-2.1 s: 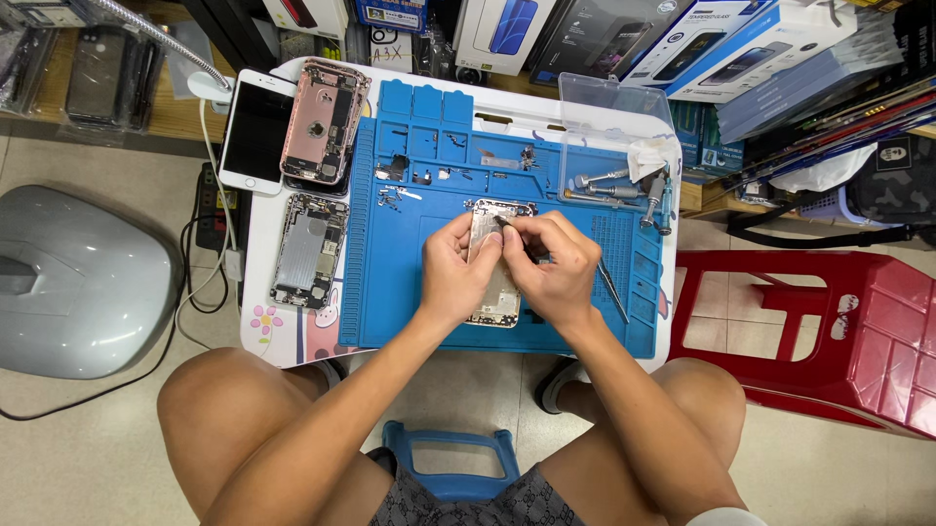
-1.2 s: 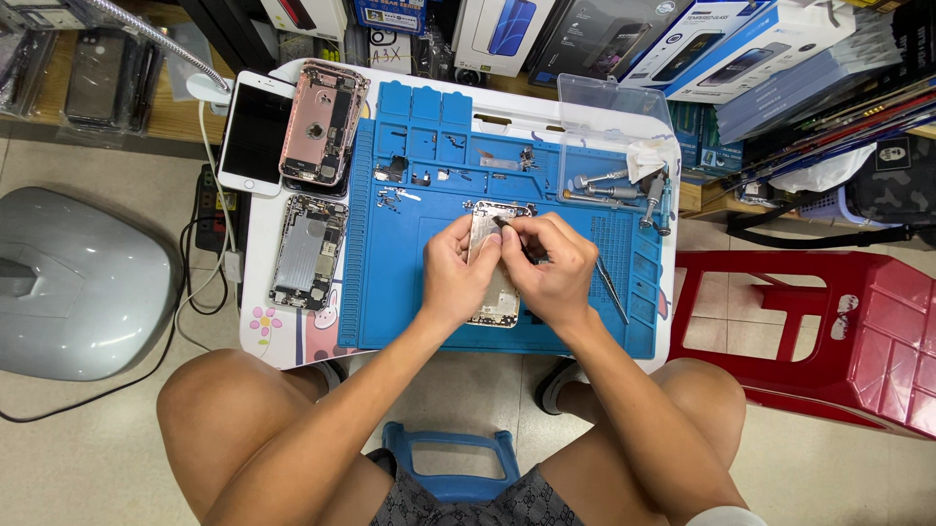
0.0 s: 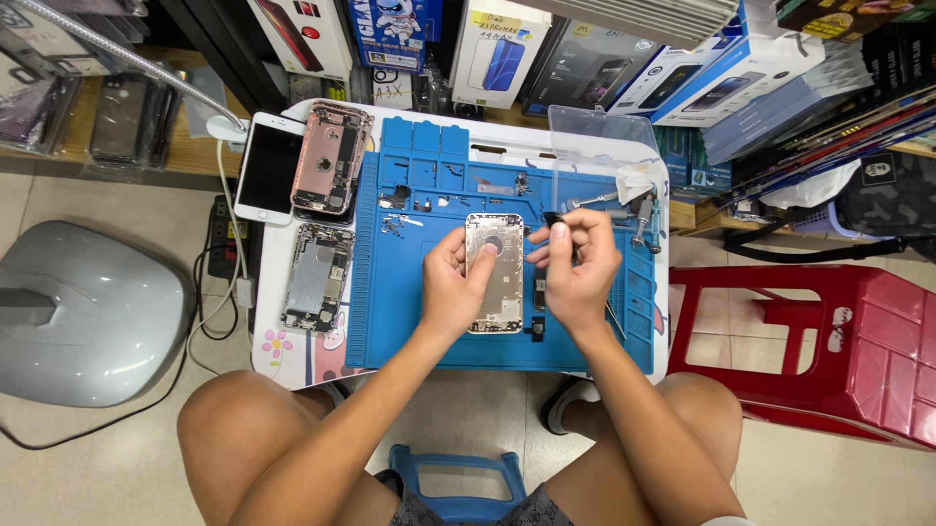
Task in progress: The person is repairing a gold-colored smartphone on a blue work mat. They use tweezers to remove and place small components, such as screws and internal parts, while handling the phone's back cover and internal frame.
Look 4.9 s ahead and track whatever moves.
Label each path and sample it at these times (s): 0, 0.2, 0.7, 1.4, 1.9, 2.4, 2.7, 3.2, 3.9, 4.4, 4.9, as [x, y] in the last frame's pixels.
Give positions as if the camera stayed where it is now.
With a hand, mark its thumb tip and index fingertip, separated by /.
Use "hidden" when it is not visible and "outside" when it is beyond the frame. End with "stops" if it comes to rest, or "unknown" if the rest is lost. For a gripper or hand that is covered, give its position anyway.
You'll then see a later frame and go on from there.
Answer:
gold phone back housing: [494, 273] [493, 270] [496, 267] [522, 279] [522, 264] stops
black pry tool: [559, 226] [549, 228] [545, 244] [544, 247] [544, 252] [522, 251] [521, 255] [520, 262] stops
left hand: [494, 248]/[496, 232] [490, 247]/[485, 224] [491, 247]/[465, 217] [511, 270]/[506, 217] [506, 262]/[494, 222] [507, 266]/[494, 228] [503, 265]/[494, 231] [501, 269]/[496, 237] stops
right hand: [560, 224]/[556, 224] [556, 224]/[550, 224] [533, 230]/[532, 231] [530, 247]/[530, 227] [527, 233]/[521, 233] [512, 240]/[507, 238] [510, 243]/[505, 242] stops

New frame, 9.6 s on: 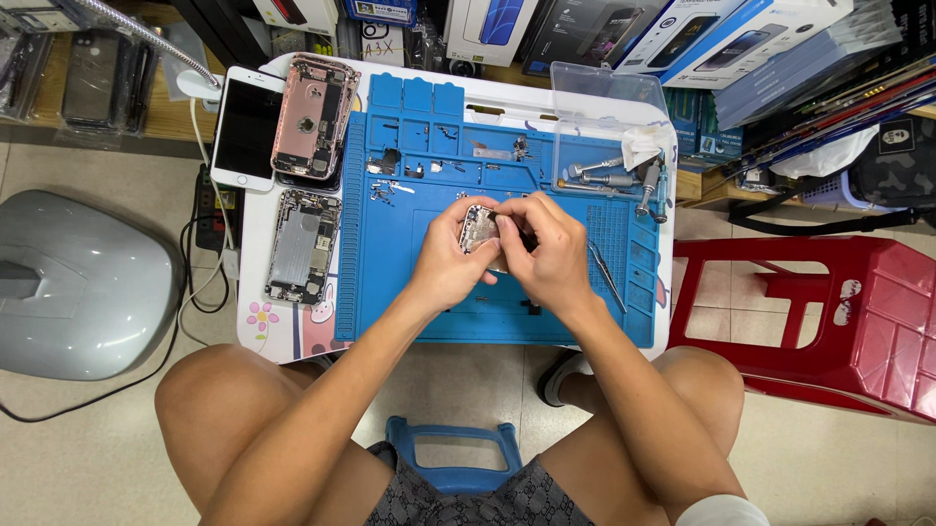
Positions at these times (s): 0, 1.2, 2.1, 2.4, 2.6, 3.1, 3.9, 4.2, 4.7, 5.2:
gold phone back housing: [510, 243] [454, 225] [446, 259] [450, 244] [475, 232] [469, 256] [423, 226] [425, 248] [450, 260] [463, 262]
black pry tool: [524, 234] [545, 193] [516, 223] [537, 232] [530, 232] [508, 246] [563, 222] [623, 236] [635, 277] [630, 290]
left hand: [496, 243]/[498, 205] [454, 201]/[440, 179] [458, 236]/[467, 205] [446, 219]/[447, 193] [450, 216]/[430, 187] [435, 234]/[452, 224] [422, 182]/[422, 181] [451, 221]/[430, 185] [490, 242]/[493, 240] [509, 246]/[515, 238]
right hand: [506, 216]/[497, 213] [546, 192]/[545, 178] [527, 225]/[515, 192] [537, 218]/[513, 221] [505, 229]/[508, 217] [489, 246]/[487, 245] [557, 215]/[544, 204] [630, 243]/[626, 231] [646, 277]/[641, 273] [647, 267]/[652, 269]

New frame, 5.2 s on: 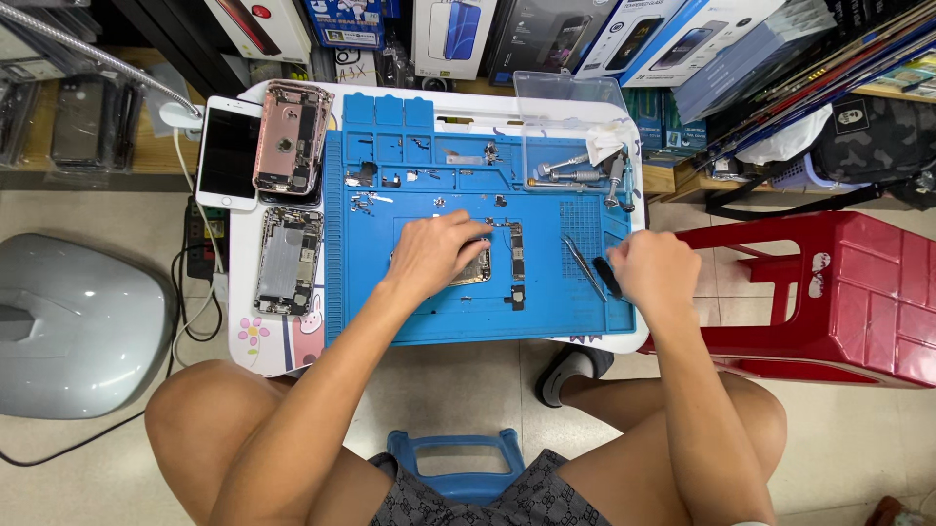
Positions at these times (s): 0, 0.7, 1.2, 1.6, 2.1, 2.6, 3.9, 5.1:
gray precision screwdriver: [629, 184] [636, 197] [607, 224] [560, 250] [562, 258] [513, 260] [475, 267] [465, 276]
left hand: [484, 243]/[489, 235] [443, 263]/[452, 244] [428, 290]/[440, 249] [427, 289]/[434, 251] [402, 265]/[405, 234] [428, 283]/[435, 259] [432, 288]/[438, 288] [432, 287]/[438, 289]
right hand: [619, 254]/[624, 255] [628, 207]/[631, 196] [609, 213]/[617, 212] [556, 243]/[565, 240] [554, 264]/[557, 257] [509, 247]/[506, 259] [475, 258]/[476, 265] [458, 276]/[467, 272]

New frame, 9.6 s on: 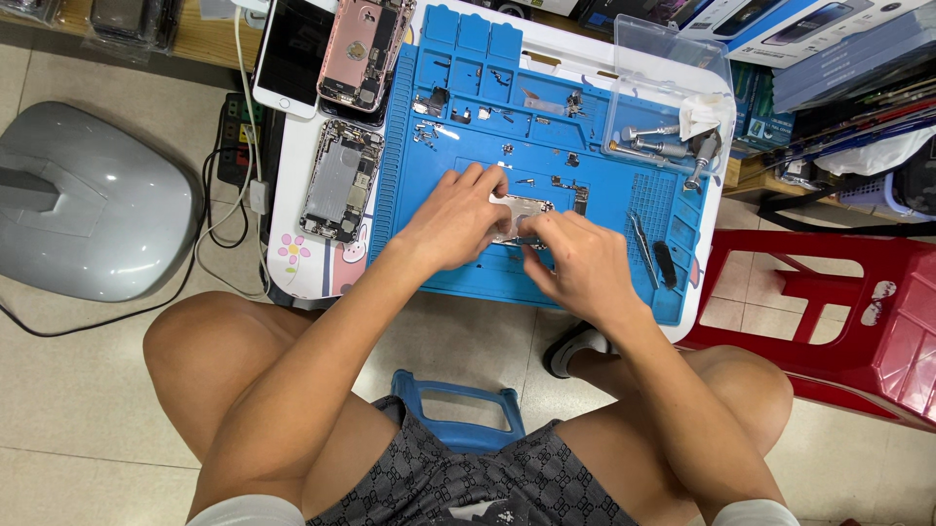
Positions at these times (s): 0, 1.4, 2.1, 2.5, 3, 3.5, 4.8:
gray precision screwdriver: hidden hidden hidden [580, 213] [638, 196] [646, 198] [650, 197]
left hand: [489, 237]/[494, 232] [489, 237]/[498, 225] [488, 237]/[495, 228] [488, 241]/[498, 230] [492, 238]/[498, 225] [498, 233]/[501, 219] [600, 250]/[612, 215]
right hand: [527, 245]/[527, 236] [520, 241]/[520, 231] [525, 244]/[524, 229] [566, 215]/[572, 200] [630, 196]/[637, 178] [636, 197]/[645, 182] [643, 197]/[649, 181]

